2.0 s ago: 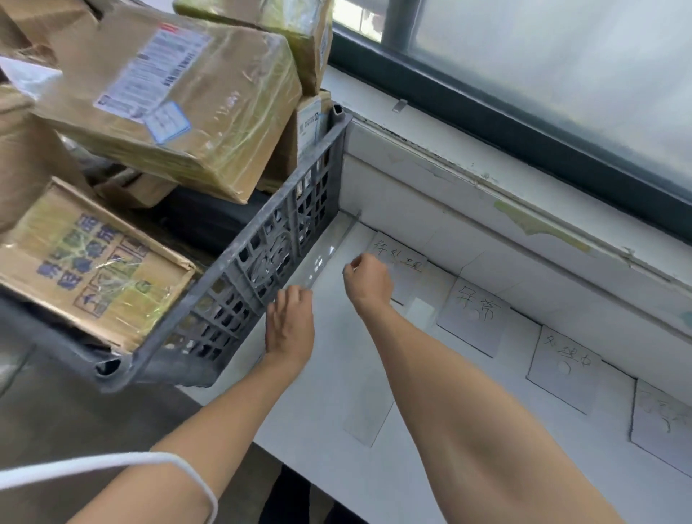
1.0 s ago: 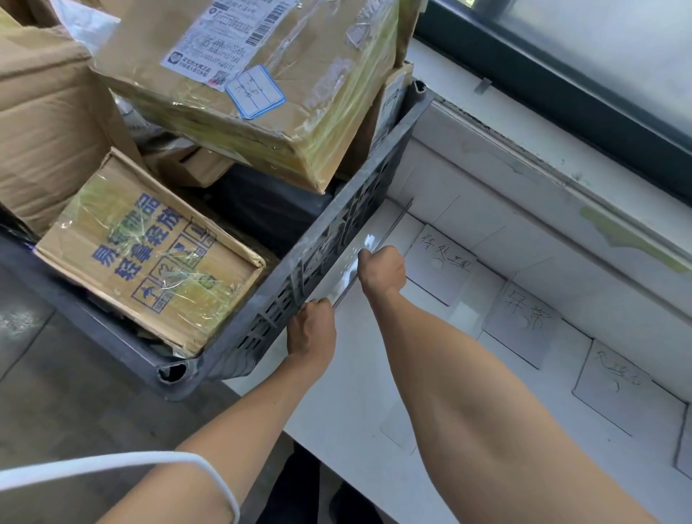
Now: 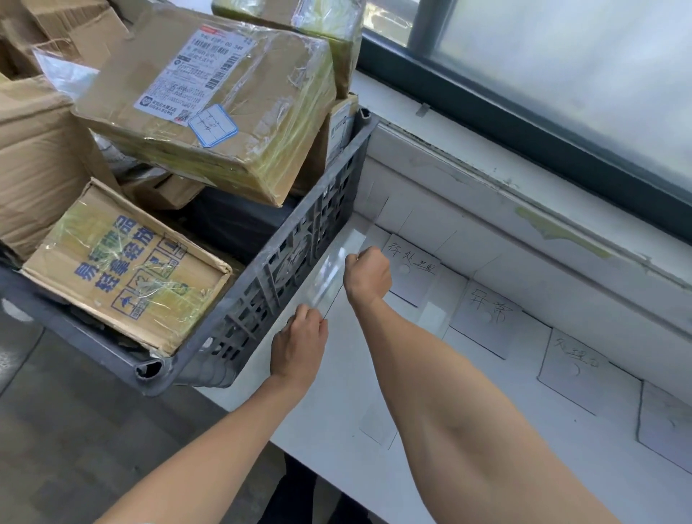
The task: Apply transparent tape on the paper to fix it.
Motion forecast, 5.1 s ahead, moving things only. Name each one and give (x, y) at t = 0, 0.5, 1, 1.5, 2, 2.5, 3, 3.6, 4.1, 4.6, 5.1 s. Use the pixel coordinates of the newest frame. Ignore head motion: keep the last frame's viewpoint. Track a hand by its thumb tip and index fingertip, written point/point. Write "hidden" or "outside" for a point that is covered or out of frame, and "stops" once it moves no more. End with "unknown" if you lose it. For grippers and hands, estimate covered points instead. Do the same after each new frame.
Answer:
long clear plastic strip: (307, 316) (365, 357) (430, 417) (487, 449) (495, 461) (491, 454) (488, 450) (491, 451) (502, 458) (505, 424) (505, 424)
left hand: (321, 317)/(315, 324) (384, 362)/(375, 367) (469, 433)/(457, 434) (533, 466)/(520, 463) (536, 468)/(525, 466) (529, 459)/(520, 460) (523, 455)/(514, 455) (526, 456)/(519, 458) (535, 408)/(511, 392) (398, 316)/(382, 291) (315, 321)/(301, 304)
right hand: (362, 258)/(361, 265) (420, 300)/(419, 307) (493, 358)/(494, 367) (552, 393)/(544, 396) (557, 398)/(549, 396) (551, 393)/(544, 393) (548, 391)/(542, 390) (548, 391)/(542, 390) (570, 366)/(565, 364) (427, 299)/(430, 287) (330, 288)/(338, 276)

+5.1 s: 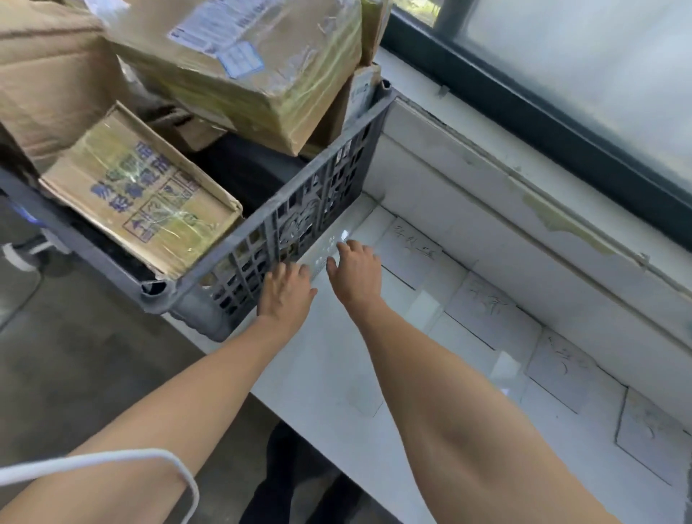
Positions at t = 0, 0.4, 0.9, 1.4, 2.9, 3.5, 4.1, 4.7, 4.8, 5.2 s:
short clear plastic strip: (319, 254) (313, 270) (320, 275) (412, 335) (594, 477) (583, 469) (586, 468) (583, 451) stops
left hand: (314, 285)/(302, 268) (291, 289)/(295, 293) (301, 298)/(305, 300) (414, 362)/(410, 376) outside (616, 522)/(613, 523) (633, 495)/(603, 476) (516, 329)/(496, 297) (482, 307)/(460, 283) (338, 267)/(324, 253)
right hand: (333, 254)/(342, 246) (336, 239)/(345, 252) (358, 242)/(359, 247) (451, 291)/(446, 293) (639, 449)/(633, 452) (631, 448)/(627, 450) (649, 438)/(648, 442) (559, 338)/(570, 327) (526, 323)/(537, 312) (392, 262)/(399, 258)

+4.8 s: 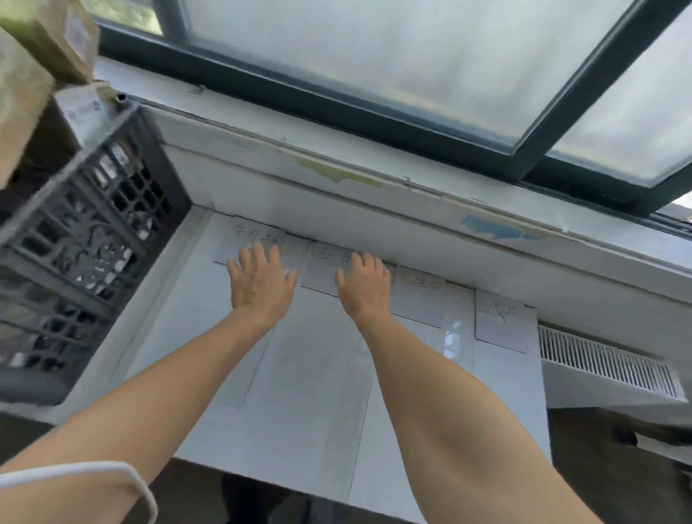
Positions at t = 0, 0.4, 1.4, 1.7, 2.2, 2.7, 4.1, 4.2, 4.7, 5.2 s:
short clear plastic strip: hidden (132, 277) (136, 293) (128, 291) (178, 304) (392, 359) (571, 409) (566, 407) (560, 398) (568, 396)
left hand: (291, 268)/(271, 255) (150, 282)/(134, 274) (126, 321)/(135, 323) (122, 317)/(130, 317) (177, 331)/(184, 336) (380, 388)/(385, 402) (575, 438)/(580, 451) (574, 437)/(573, 448) (562, 437)/(570, 450) (560, 405)/(555, 411)
right hand: (342, 268)/(355, 255) (208, 259)/(220, 253) (169, 269)/(168, 273) (164, 264)/(160, 269) (219, 263)/(220, 268) (423, 311)/(423, 314) (566, 370)/(564, 374) (563, 370)/(563, 374) (558, 370)/(556, 372) (570, 355)/(571, 358)

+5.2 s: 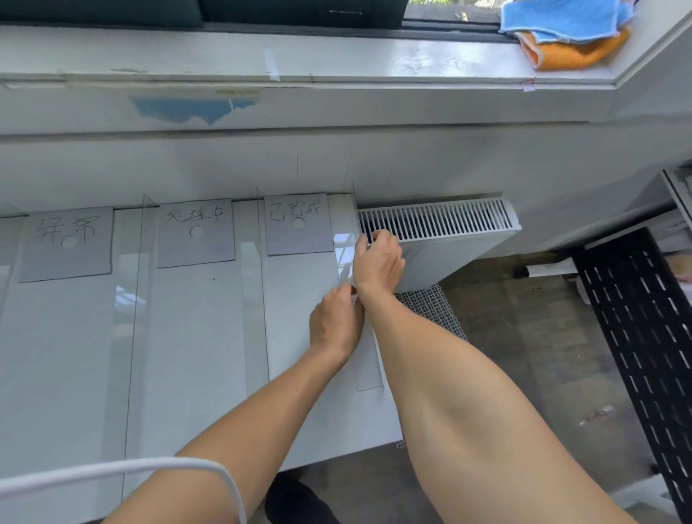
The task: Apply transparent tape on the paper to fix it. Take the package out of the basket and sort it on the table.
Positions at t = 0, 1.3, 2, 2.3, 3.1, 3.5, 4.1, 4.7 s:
short clear plastic strip: (356, 283) hidden hidden hidden hidden hidden hidden (374, 292)
right hand: (366, 235)/(375, 236) outside unknown

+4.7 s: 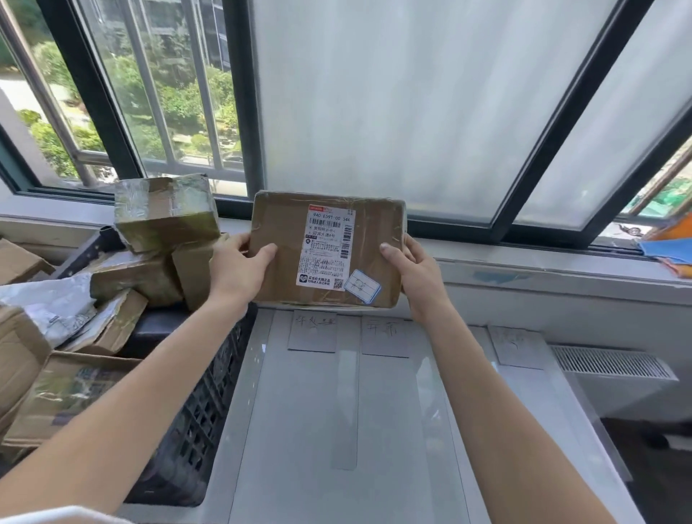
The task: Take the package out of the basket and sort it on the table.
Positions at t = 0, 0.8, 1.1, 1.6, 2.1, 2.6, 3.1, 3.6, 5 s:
flat brown cardboard package with shipping label: (328, 250) (417, 301) (420, 325) (434, 351) (432, 360) (426, 369) (426, 381) (423, 389) (402, 400)
left hand: (272, 241)/(265, 234) (364, 292)/(358, 286) (370, 311)/(362, 303) (401, 324)/(391, 308) (412, 335)/(407, 315) (409, 345)/(405, 323) (410, 358)/(408, 336) (409, 367)/(409, 348) (245, 276)/(223, 253)
right hand: (381, 248)/(394, 234) (454, 308)/(461, 298) (450, 339)/(460, 333) (445, 387)/(459, 393) (435, 401)/(440, 412) (424, 411)/(429, 422) (420, 422)/(424, 437) (418, 431)/(423, 449) (259, 294)/(271, 263)

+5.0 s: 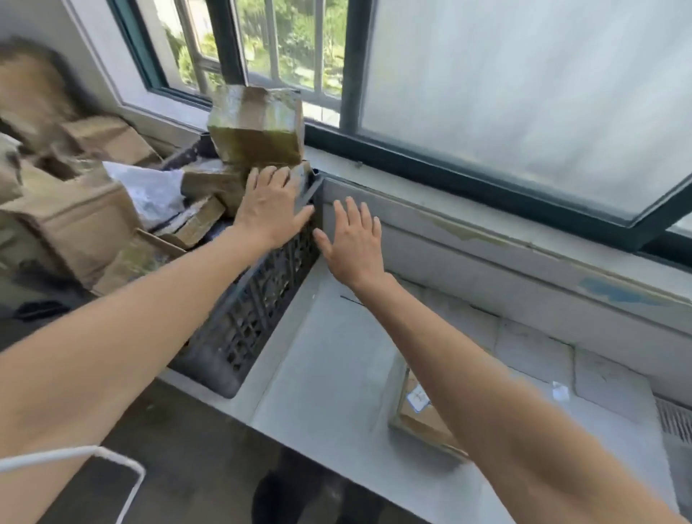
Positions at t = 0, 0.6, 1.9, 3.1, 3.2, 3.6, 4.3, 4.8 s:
small box wrapped in yellow tape: (257, 126) (257, 126) (263, 150) (395, 207) (394, 215) (397, 229) (419, 216) (461, 280)
left hand: (310, 207)/(296, 178) (166, 159)/(150, 141) (185, 119)/(204, 140) (335, 177)/(337, 184) (347, 179)/(359, 193) (375, 211)/(392, 220) (399, 198)/(406, 215) (459, 262)/(457, 277)
right hand: (319, 229)/(340, 201) (217, 183)/(240, 151) (296, 119)/(281, 157) (432, 171)/(442, 175) (430, 173)/(437, 173) (427, 181)/(425, 183) (427, 205)/(420, 214) (486, 279)/(478, 280)

